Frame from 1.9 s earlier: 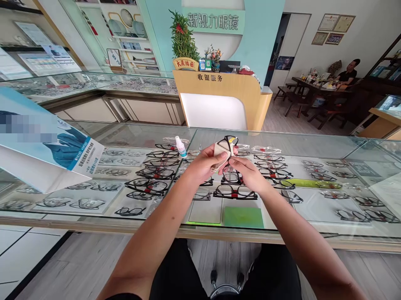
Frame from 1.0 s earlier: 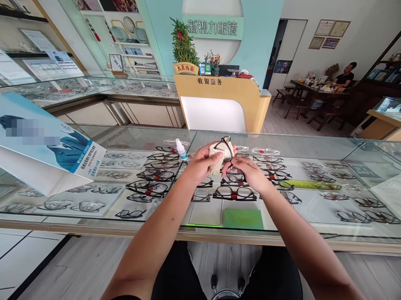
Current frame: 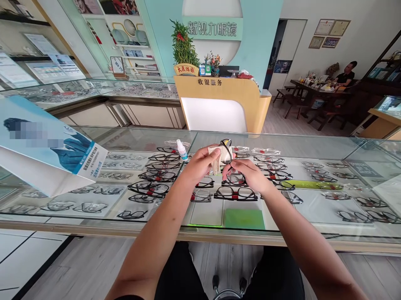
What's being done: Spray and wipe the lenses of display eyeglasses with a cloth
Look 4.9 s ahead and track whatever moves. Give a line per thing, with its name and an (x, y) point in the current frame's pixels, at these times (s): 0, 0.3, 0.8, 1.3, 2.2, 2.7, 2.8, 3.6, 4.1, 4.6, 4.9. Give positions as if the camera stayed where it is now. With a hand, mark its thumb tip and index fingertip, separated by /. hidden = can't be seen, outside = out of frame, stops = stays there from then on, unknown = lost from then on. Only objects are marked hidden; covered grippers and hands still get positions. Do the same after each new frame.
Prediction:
black-framed eyeglasses: (227, 154) (227, 154) (228, 155) (228, 156) (239, 149) stops
beige cleaning cloth: (217, 156) (220, 154) (219, 156) (220, 157) (230, 165) stops
left hand: (223, 150)/(225, 157) (232, 161)/(228, 156) (226, 157)/(228, 154) (224, 147)/(225, 155) (232, 155)/(232, 163) (239, 169)/(239, 163) (240, 169)/(239, 163) (244, 173)/(240, 161) (246, 167)/(238, 157) (239, 158)/(235, 156) (236, 156)/(236, 164)
right hand: (228, 162)/(224, 179) (227, 162)/(224, 181) (228, 164)/(225, 182) (226, 164)/(223, 183) (240, 149)/(226, 155) (241, 149)/(225, 152) (241, 149)/(226, 151) unknown

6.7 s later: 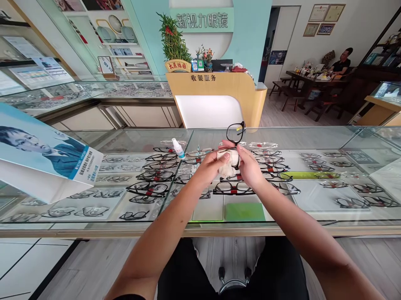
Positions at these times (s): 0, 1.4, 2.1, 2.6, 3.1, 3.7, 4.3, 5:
black-framed eyeglasses: (235, 144) (250, 134) (242, 151) (234, 135) (232, 134) (241, 59) (239, 67) (238, 71)
beige cleaning cloth: (227, 162) (207, 154) (220, 153) (211, 147) (210, 148) (199, 92) (199, 100) (200, 101)
left hand: (231, 154)/(233, 155) (221, 144)/(213, 161) (238, 156)/(229, 133) (227, 143)/(210, 125) (227, 140)/(205, 122) (233, 84)/(190, 34) (231, 91)/(193, 38) (230, 93)/(194, 49)
right hand: (235, 144)/(221, 144) (253, 132)/(239, 142) (246, 151)/(245, 166) (249, 141)/(254, 125) (239, 144)/(256, 120) (255, 85)/(290, 23) (251, 92)/(279, 39) (252, 91)/(274, 42)

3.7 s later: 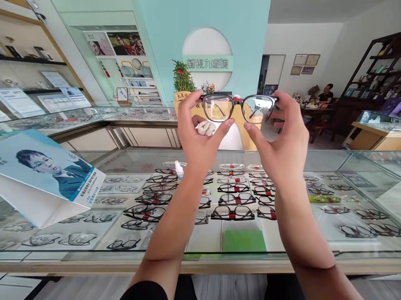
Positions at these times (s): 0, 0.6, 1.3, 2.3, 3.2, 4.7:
black-framed eyeglasses: (238, 107) (237, 112) stops
left hand: (232, 123)/(202, 93) (230, 127)/(203, 95) (230, 127)/(204, 99) stops
right hand: (249, 124)/(270, 88) (246, 128)/(264, 95) (247, 127)/(261, 95) (246, 128)/(259, 100) (242, 128)/(258, 102) (241, 127)/(261, 99)

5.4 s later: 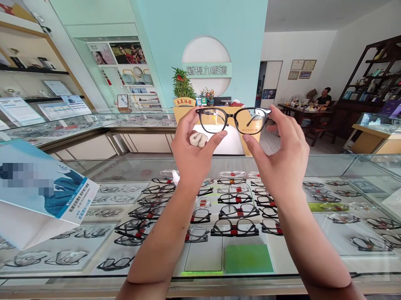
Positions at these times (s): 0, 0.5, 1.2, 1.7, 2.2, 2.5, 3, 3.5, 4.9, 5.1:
black-framed eyeglasses: (232, 119) (233, 119) (232, 120) (236, 123) (236, 123) (232, 120) (233, 120) (237, 122) (234, 168) (234, 168)
beige cleaning cloth: (199, 140) (199, 139) (198, 140) (202, 146) (202, 146) (197, 140) (198, 141) (199, 146) (208, 179) (209, 179)
left hand: (225, 134)/(198, 107) (225, 133)/(202, 108) (225, 134)/(199, 106) (231, 136)/(197, 109) (230, 137)/(197, 110) (223, 134)/(200, 108) (225, 134)/(199, 108) (232, 135)/(199, 108) (229, 176)/(212, 157) (228, 176)/(213, 158)
right hand: (246, 135)/(262, 104) (246, 136)/(263, 105) (246, 136)/(263, 103) (247, 137)/(263, 107) (247, 138)/(263, 108) (249, 137)/(262, 105) (251, 137)/(263, 104) (266, 131)/(268, 106) (259, 164)/(256, 163) (259, 163)/(257, 163)

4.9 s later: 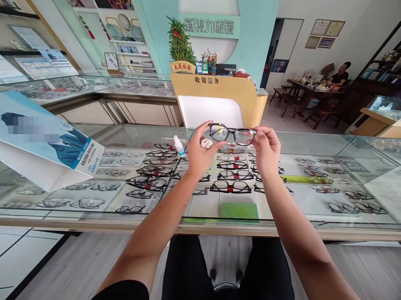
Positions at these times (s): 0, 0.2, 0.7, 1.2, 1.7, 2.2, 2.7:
black-framed eyeglasses: (232, 134) (232, 135) (230, 136) (231, 145) (232, 148) (232, 141) (220, 136)
beige cleaning cloth: (206, 143) (207, 144) (205, 144) (208, 145) (211, 147) (216, 151) (205, 141)
left hand: (226, 142)/(211, 123) (226, 142)/(211, 124) (225, 143)/(209, 125) (228, 151)/(218, 130) (229, 156)/(223, 134) (234, 147)/(229, 149) (221, 137)/(217, 138)
right hand: (257, 130)/(254, 131) (257, 130)/(254, 131) (252, 133)/(250, 136) (236, 145)/(236, 146) (235, 151)/(234, 154) (236, 145)/(232, 147) (236, 147)/(235, 153)

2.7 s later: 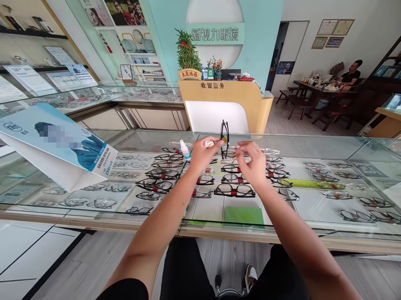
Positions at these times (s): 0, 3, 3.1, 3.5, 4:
beige cleaning cloth: (209, 144) (120, 189) stops
left hand: (224, 140)/(221, 142) (127, 183)/(112, 175) (124, 186)/(109, 178) (145, 232)/(144, 232) (157, 231)/(156, 233)

